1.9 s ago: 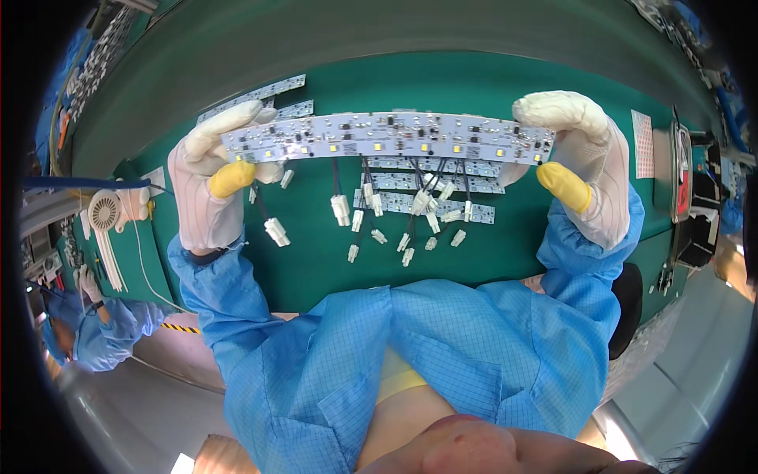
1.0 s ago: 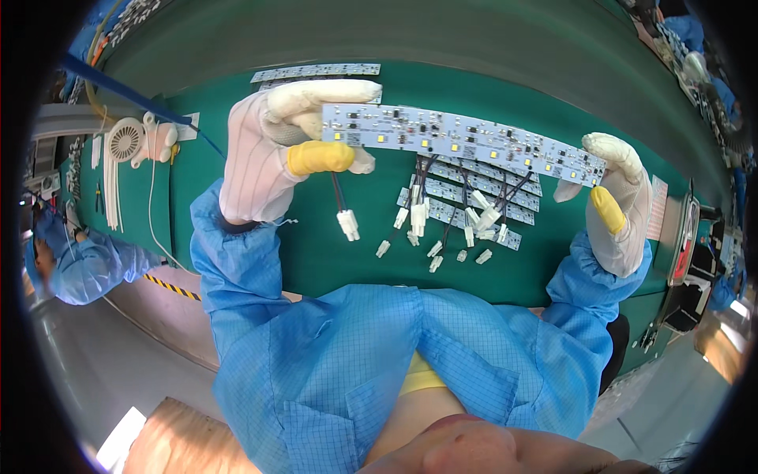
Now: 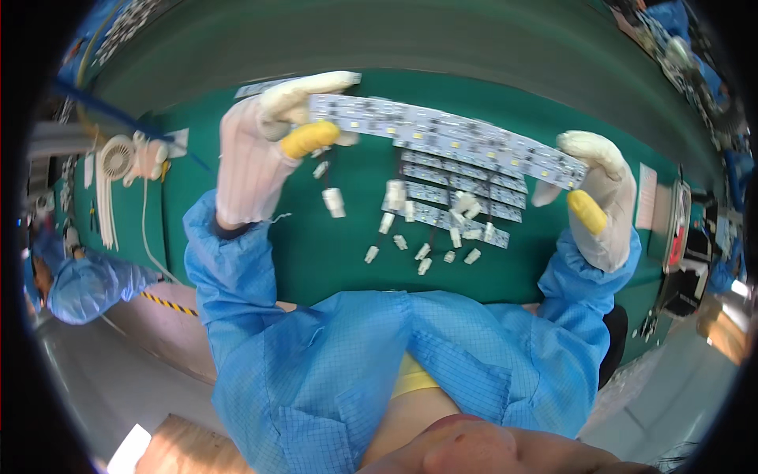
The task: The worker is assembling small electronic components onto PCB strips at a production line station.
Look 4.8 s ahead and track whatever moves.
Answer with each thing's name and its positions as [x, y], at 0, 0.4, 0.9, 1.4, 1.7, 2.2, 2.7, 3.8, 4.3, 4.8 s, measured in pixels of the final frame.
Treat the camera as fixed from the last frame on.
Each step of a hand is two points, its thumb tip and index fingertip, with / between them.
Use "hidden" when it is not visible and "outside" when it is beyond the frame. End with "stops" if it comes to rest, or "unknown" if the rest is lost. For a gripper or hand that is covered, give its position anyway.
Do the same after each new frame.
white LED circuit strip with three wired connectors: [456, 135] [444, 131] [451, 125] [447, 114] [338, 73] [304, 78] hidden hidden hidden hidden
bunch of LED circuit strips with connectors: [270, 87] [270, 87] [270, 87] [270, 87] [270, 87] [299, 112] [243, 34] [219, 28] stops
left hand: [337, 131]/[342, 88] [317, 151]/[328, 104] [318, 116]/[325, 98] [305, 105]/[350, 95] [252, 85]/[269, 60] [279, 156]/[269, 91] [242, 31]/[231, 27] [394, 167]/[377, 82] [383, 198]/[379, 118] [376, 200]/[377, 131]
right hand: [570, 197]/[558, 130] [587, 177]/[544, 111] [579, 140]/[539, 147] [572, 133]/[528, 125] [550, 161]/[519, 102] [564, 147]/[521, 103] [544, 148]/[515, 118] [530, 147]/[522, 135] [578, 156]/[544, 126] [594, 165]/[555, 124]

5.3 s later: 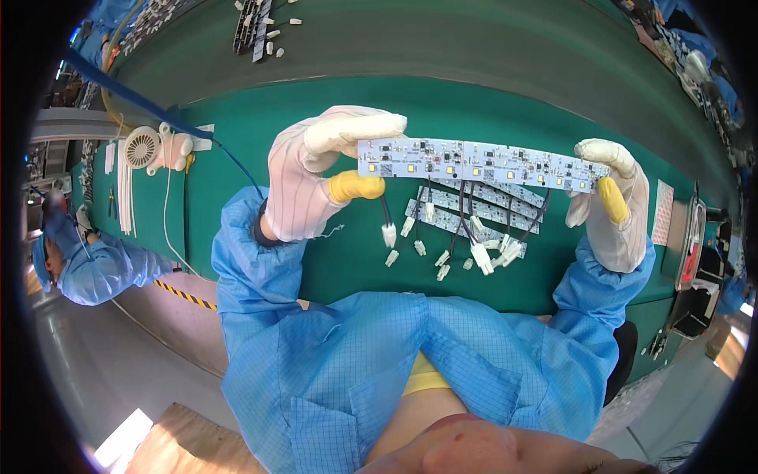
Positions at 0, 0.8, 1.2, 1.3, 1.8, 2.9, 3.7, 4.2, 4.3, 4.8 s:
white LED circuit strip with three wired connectors: [488, 164] [483, 160] [478, 159] [479, 156] [477, 158] [480, 148] [470, 149] [469, 130] [469, 130] [467, 142]
left hand: [387, 196]/[392, 128] [372, 173]/[373, 110] [359, 154]/[357, 96] [361, 139]/[353, 85] [360, 137]/[349, 87] [375, 127]/[368, 75] [370, 111]/[367, 72] [363, 143]/[374, 101] [360, 134]/[374, 105] [346, 116]/[366, 88]
right hand: [613, 191]/[579, 142] [616, 198]/[575, 152] [602, 199]/[574, 153] [607, 211]/[566, 153] [604, 211]/[570, 157] [597, 209]/[566, 157] [610, 225]/[558, 158] [603, 167]/[557, 129] [597, 158]/[556, 134] [592, 182]/[549, 163]

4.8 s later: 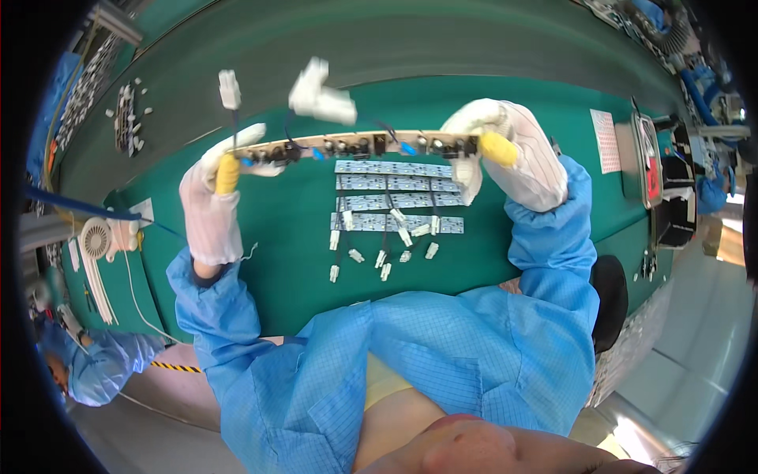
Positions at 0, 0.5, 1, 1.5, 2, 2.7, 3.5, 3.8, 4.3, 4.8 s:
white LED circuit strip with three wired connectors: [353, 145] [349, 145] [331, 127] [228, 174] stops
white LED circuit strip with three wired connectors: [397, 168] [397, 168] [397, 168] [401, 167] [407, 230] [401, 256] [372, 268] [364, 265] [362, 254] [347, 258]
left hand: [239, 161]/[253, 129] [226, 168]/[257, 148] [224, 158]/[259, 126] [187, 191]/[174, 170] [344, 291]/[317, 225] [337, 316]/[307, 251] [302, 309]/[273, 256] [269, 307]/[251, 248] [251, 289]/[241, 229] [271, 294]/[246, 242]
right hand: [484, 136]/[444, 134] [503, 125]/[451, 136] [453, 122]/[430, 103] [457, 184]/[457, 158] [516, 203]/[496, 165] [541, 233]/[503, 172] [521, 253]/[486, 180] [508, 264]/[468, 199] [490, 268]/[450, 222] [499, 245]/[461, 181]

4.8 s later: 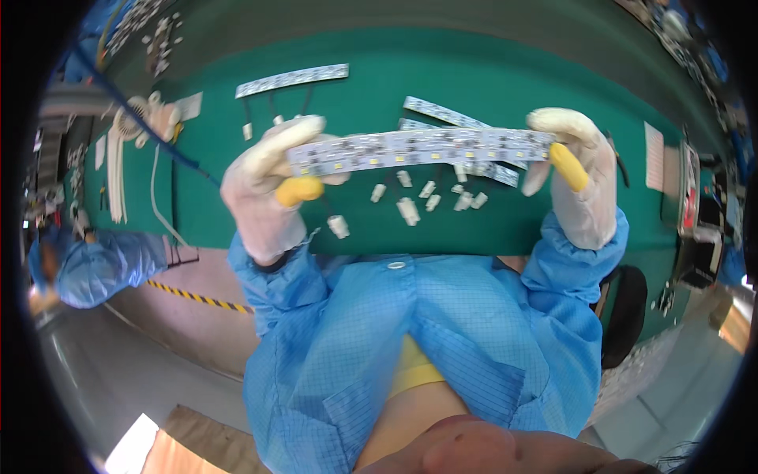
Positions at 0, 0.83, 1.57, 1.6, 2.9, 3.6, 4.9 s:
white LED circuit strip with three wired connectors: [420, 147] [420, 141] [416, 147] [417, 147] [423, 134] [414, 116] [297, 65]
white LED circuit strip with three wired connectors: [458, 120] [458, 120] [458, 120] [458, 120] [458, 120] [458, 120] [468, 148]
left hand: [323, 168]/[310, 117] [328, 167]/[319, 111] [314, 124]/[306, 96] [315, 122]/[308, 96] [295, 143]/[315, 125] [304, 116]/[325, 89] [383, 189]/[373, 133]
right hand: [577, 163]/[538, 116] [563, 147]/[526, 112] [568, 186]/[517, 135] [566, 187]/[513, 137] [545, 121]/[516, 141] [527, 129]/[504, 100] [571, 139]/[546, 114]

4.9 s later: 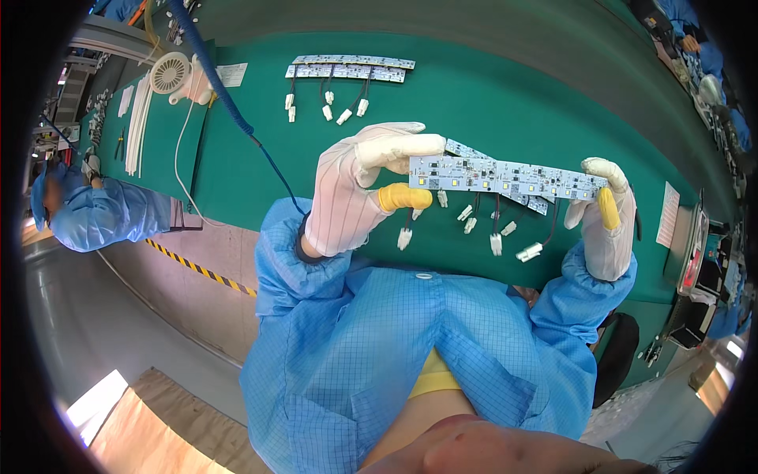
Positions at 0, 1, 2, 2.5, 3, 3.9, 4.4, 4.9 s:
white LED circuit strip with three wired connectors: [509, 178] [477, 174] [477, 161] [475, 153] [473, 160] [478, 154] [482, 162] [477, 157]
left hand: [430, 203]/[433, 147] [383, 169]/[377, 117] [391, 167]/[382, 114] [385, 135]/[381, 93] [375, 136]/[365, 94] [396, 158]/[391, 104] [404, 184]/[397, 118] [390, 167]/[383, 108]
right hand: [606, 190]/[586, 161] [599, 215]/[574, 171] [613, 213]/[576, 157] [620, 216]/[576, 158] [611, 235]/[574, 168] [600, 197]/[573, 154] [601, 202]/[569, 150] [596, 189]/[570, 151]

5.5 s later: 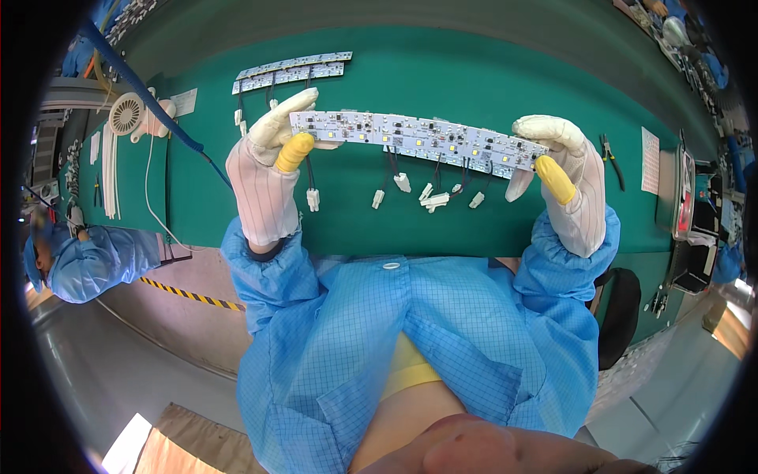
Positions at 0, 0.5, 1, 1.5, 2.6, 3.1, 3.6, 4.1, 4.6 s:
white LED circuit strip with three wired connectors: [418, 135] [425, 143] [419, 138] [424, 138] [431, 131] [431, 136] [412, 118] [296, 56] [318, 44]
white LED circuit strip with three wired connectors: [457, 154] [457, 154] [457, 154] [457, 154] [457, 154] [457, 154] [457, 154] [457, 154] [481, 150]
left hand: [315, 128]/[303, 91] [315, 122]/[304, 91] [302, 133]/[286, 98] [328, 171]/[319, 112] [308, 139]/[334, 112] [289, 119]/[315, 106] [283, 128]/[334, 91] [243, 59]/[246, 48] [329, 131]/[329, 107]
right hand: [560, 180]/[526, 121] [549, 195]/[519, 134] [556, 168]/[523, 118] [564, 150]/[526, 109] [556, 143]/[520, 131] [560, 149]/[512, 151] [544, 145]/[511, 123] [513, 163]/[511, 123] [495, 160]/[494, 139]

